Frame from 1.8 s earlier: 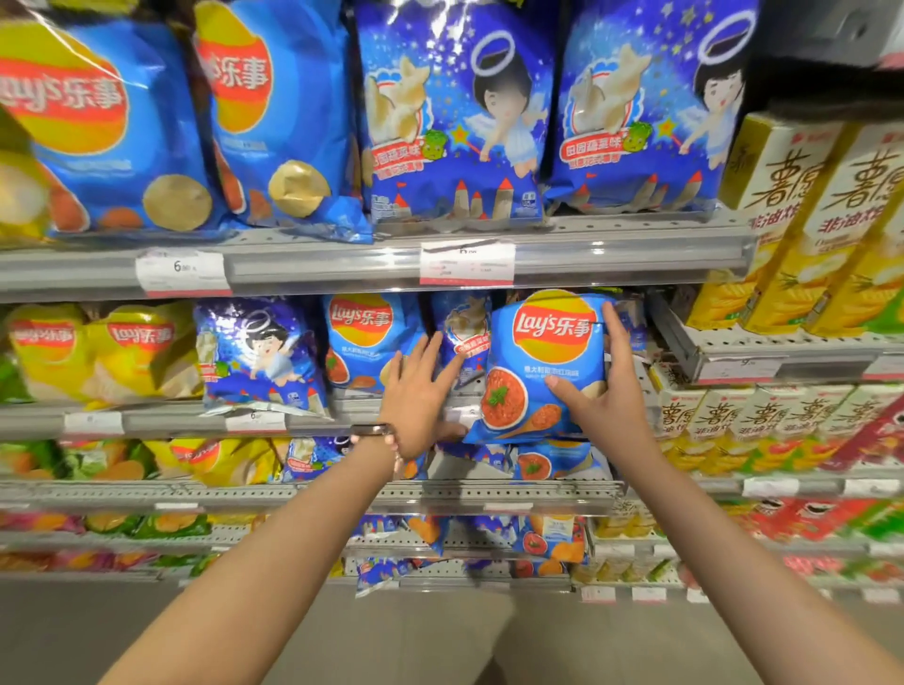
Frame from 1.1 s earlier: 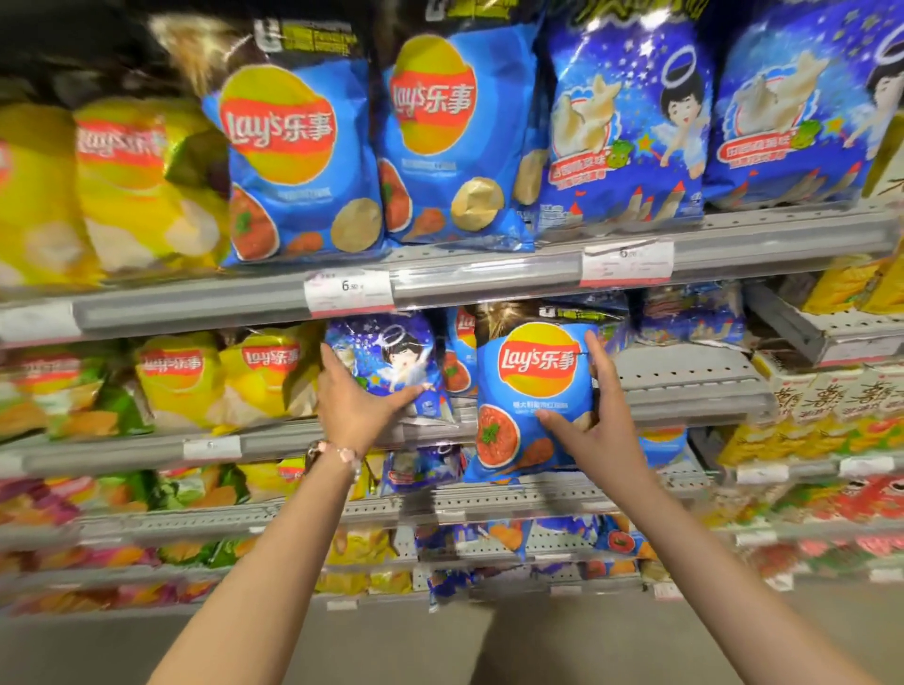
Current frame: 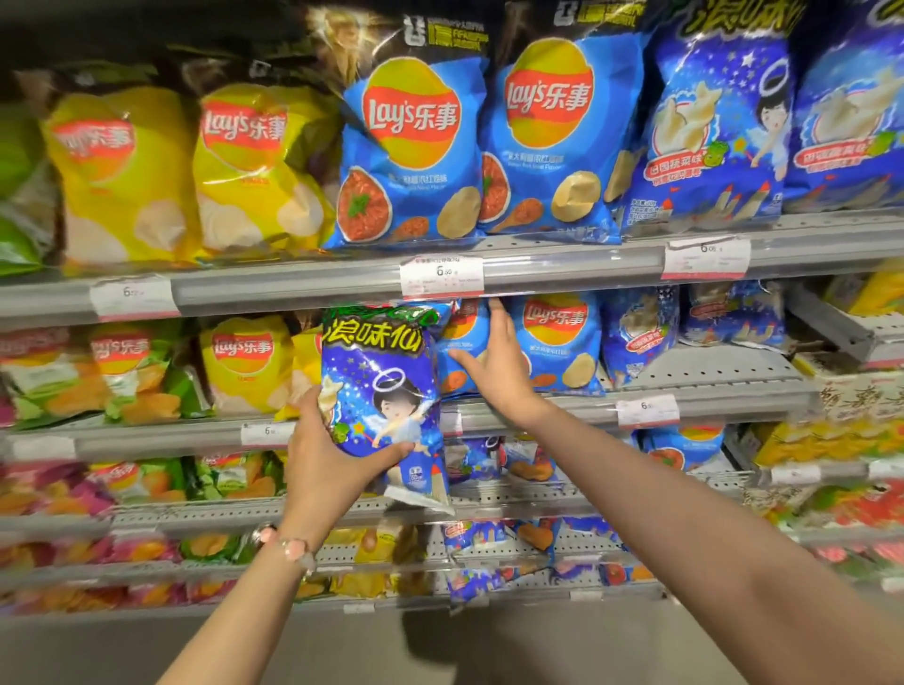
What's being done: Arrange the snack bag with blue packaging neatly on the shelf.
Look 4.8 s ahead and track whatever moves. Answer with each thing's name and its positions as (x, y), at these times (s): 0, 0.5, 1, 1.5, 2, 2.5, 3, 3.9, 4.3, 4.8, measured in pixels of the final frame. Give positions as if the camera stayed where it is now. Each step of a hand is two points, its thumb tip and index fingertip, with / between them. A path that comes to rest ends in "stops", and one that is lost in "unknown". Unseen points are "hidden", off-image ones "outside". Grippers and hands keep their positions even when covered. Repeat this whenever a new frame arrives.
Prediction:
dark blue Lonely God snack bag: (384, 395) (431, 395) (539, 388) (725, 359) (715, 339) (733, 331) (739, 318) (730, 350) stops
blue Lay's red meat flavor chip bag: (684, 445) (684, 445) (684, 445) (684, 445) (684, 445) (684, 445) (684, 445) (684, 443) (698, 440) (675, 462)
left hand: (411, 449)/(336, 384) (467, 449)/(383, 389) (561, 453)/(481, 390) (664, 439)/(613, 355) (592, 418)/(602, 340) (584, 418)/(596, 347) (608, 448)/(612, 388) (602, 527)/(601, 479) (607, 529)/(600, 477) (584, 503)/(556, 469)
right hand: (450, 349)/(490, 296) (488, 355)/(512, 323) (550, 428)/(578, 378) (766, 369)/(777, 329) (758, 335)/(777, 304) (729, 362)/(795, 307) (750, 354)/(803, 320) (675, 447)/(712, 417) (689, 438)/(723, 418) (669, 473)/(691, 447)

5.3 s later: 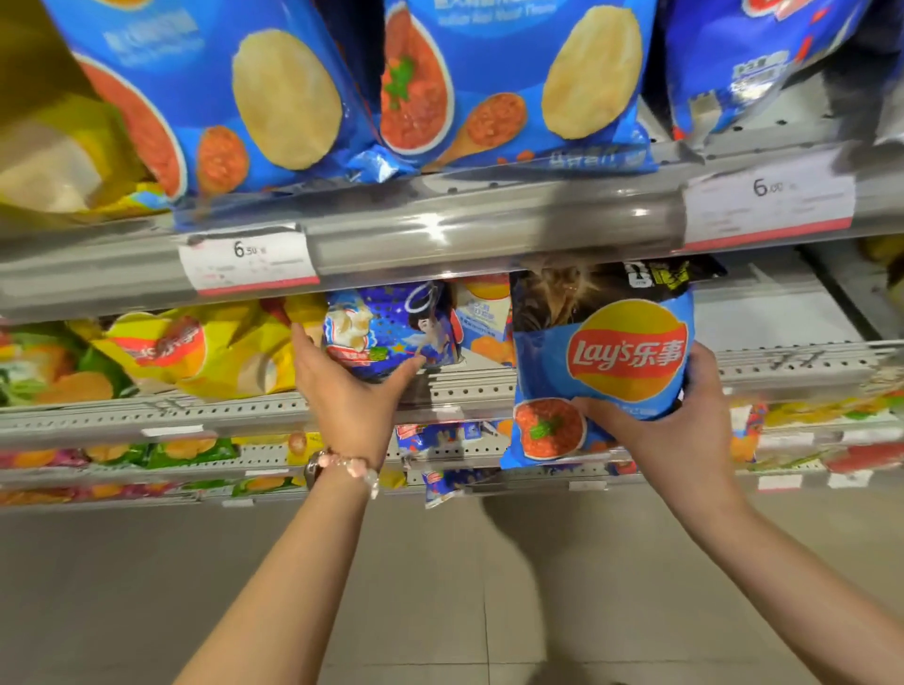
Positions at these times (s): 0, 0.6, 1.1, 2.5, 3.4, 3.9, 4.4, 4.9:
blue Lay's red meat flavor chip bag: (600, 360) (567, 363) (558, 373) (407, 319) (385, 318) stops
dark blue Lonely God snack bag: (388, 328) (392, 330) (411, 337) (288, 413) (587, 358) (735, 309) (806, 233) (806, 240)
left hand: (423, 357)/(307, 320) (392, 344)/(334, 323) (394, 336)/(359, 317) (278, 505)/(241, 470) (528, 473)/(500, 347) (533, 410)/(548, 348) (532, 412)/(532, 338) (525, 418)/(522, 349)
right hand: (579, 406)/(644, 349) (531, 405)/(602, 362) (527, 411)/(599, 365) (366, 348)/(417, 314) (570, 405)/(635, 340) (759, 320)/(813, 278) (834, 239)/outside (832, 250)/(853, 233)

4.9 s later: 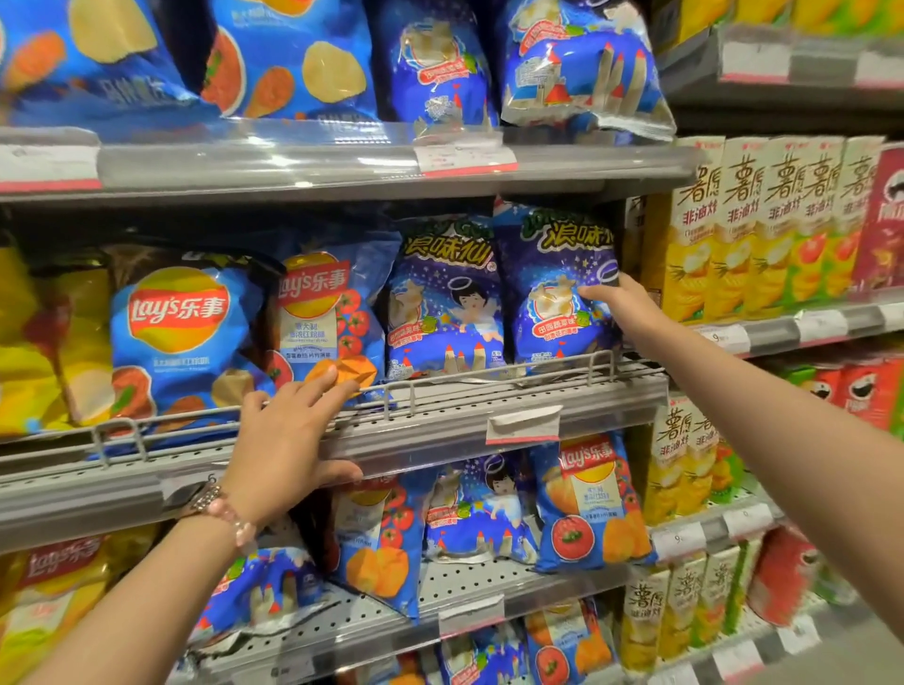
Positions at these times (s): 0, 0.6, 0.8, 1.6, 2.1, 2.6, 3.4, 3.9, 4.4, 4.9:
blue Lay's chip bag with tomatoes: (590, 499) (590, 499) (590, 499) (591, 494) (520, 541) (389, 573) (357, 566) (277, 548) (274, 546) (271, 544)
dark blue Lonely God snack bag: (254, 586) (254, 586) (254, 586) (254, 586) (254, 586) (251, 560) (177, 629) (131, 630) (255, 608) (486, 543)
left hand: (361, 482)/(351, 389) (417, 524)/(425, 441) (469, 609)/(470, 519) (439, 591)/(451, 503) (394, 644)/(363, 542) (250, 580)/(219, 587) outside/(127, 681) outside/(64, 684) outside/(181, 648) outside/(390, 581)
right hand: (577, 287)/(587, 282) (608, 353)/(629, 313) (601, 465)/(598, 438) (566, 522)/(634, 463) (502, 597)/(569, 498) (348, 654)/(442, 532) (311, 623)/(409, 520) (233, 577)/(324, 514) (256, 615)/(293, 567) (499, 576)/(525, 528)

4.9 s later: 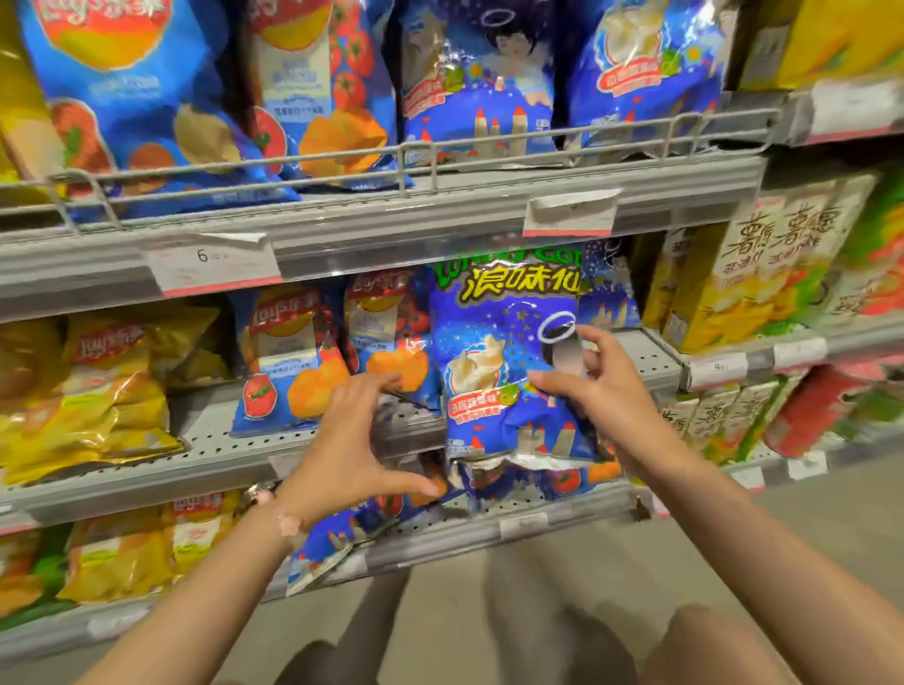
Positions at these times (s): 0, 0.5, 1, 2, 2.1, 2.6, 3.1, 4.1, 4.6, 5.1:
dark blue Lonely God snack bag: (511, 360) (619, 306) (608, 304) stops
blue Lay's chip bag with tomatoes: (582, 475) (582, 475) (582, 475) (570, 454) (572, 448) (568, 445) (567, 451) (335, 486) (334, 509) (334, 509)
dark blue Lonely God snack bag: (332, 540) (332, 540) (332, 540) (311, 502) (327, 500) (320, 502) (332, 498) (241, 561) (276, 552) (394, 549)
left hand: (442, 499)/(412, 379) (441, 435)/(441, 325) (431, 425)/(441, 326) (389, 537)/(360, 472) (386, 540)/(350, 469) (374, 533)/(352, 496) (351, 526)/(341, 504) (252, 574)/(248, 556) (304, 568)/(303, 555) (411, 594)/(385, 529)
right hand: (527, 378)/(559, 334) (645, 307)/(662, 277) (640, 306)/(644, 284) (562, 472)/(586, 435) (555, 470)/(588, 428) (551, 463)/(591, 414) (550, 454)/(596, 420) (316, 501)/(349, 479) (331, 468)/(342, 479) (396, 515)/(398, 504)

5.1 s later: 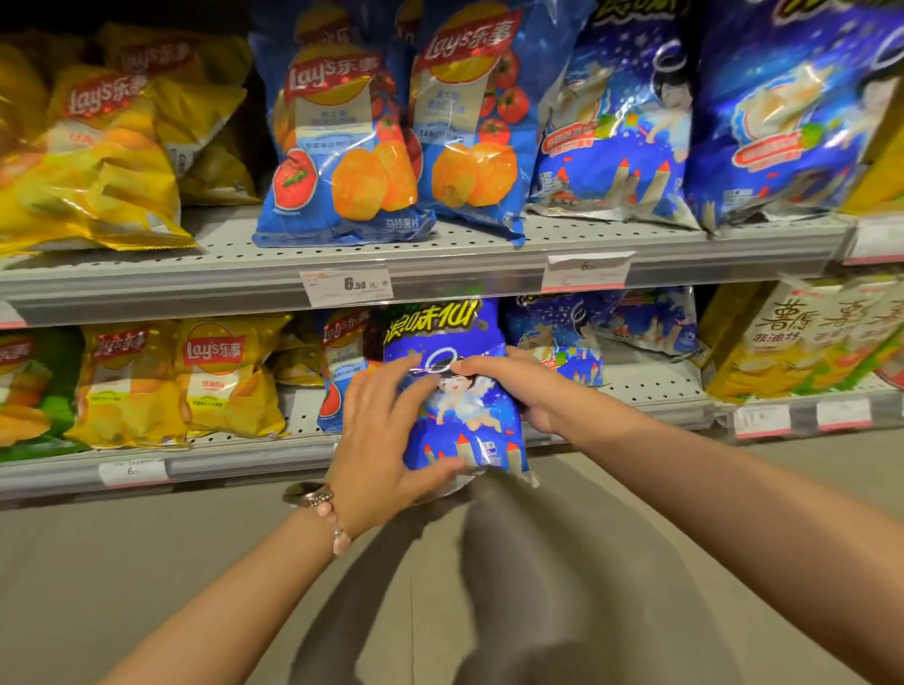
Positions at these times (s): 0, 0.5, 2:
dark blue Lonely God snack bag: (452, 395) (568, 410) (646, 346)
left hand: (471, 451)/(439, 378) (571, 416)/(558, 385) (489, 281)/(540, 228)
right hand: (449, 373)/(449, 367) (593, 402)/(598, 367) (636, 354)/(686, 327)

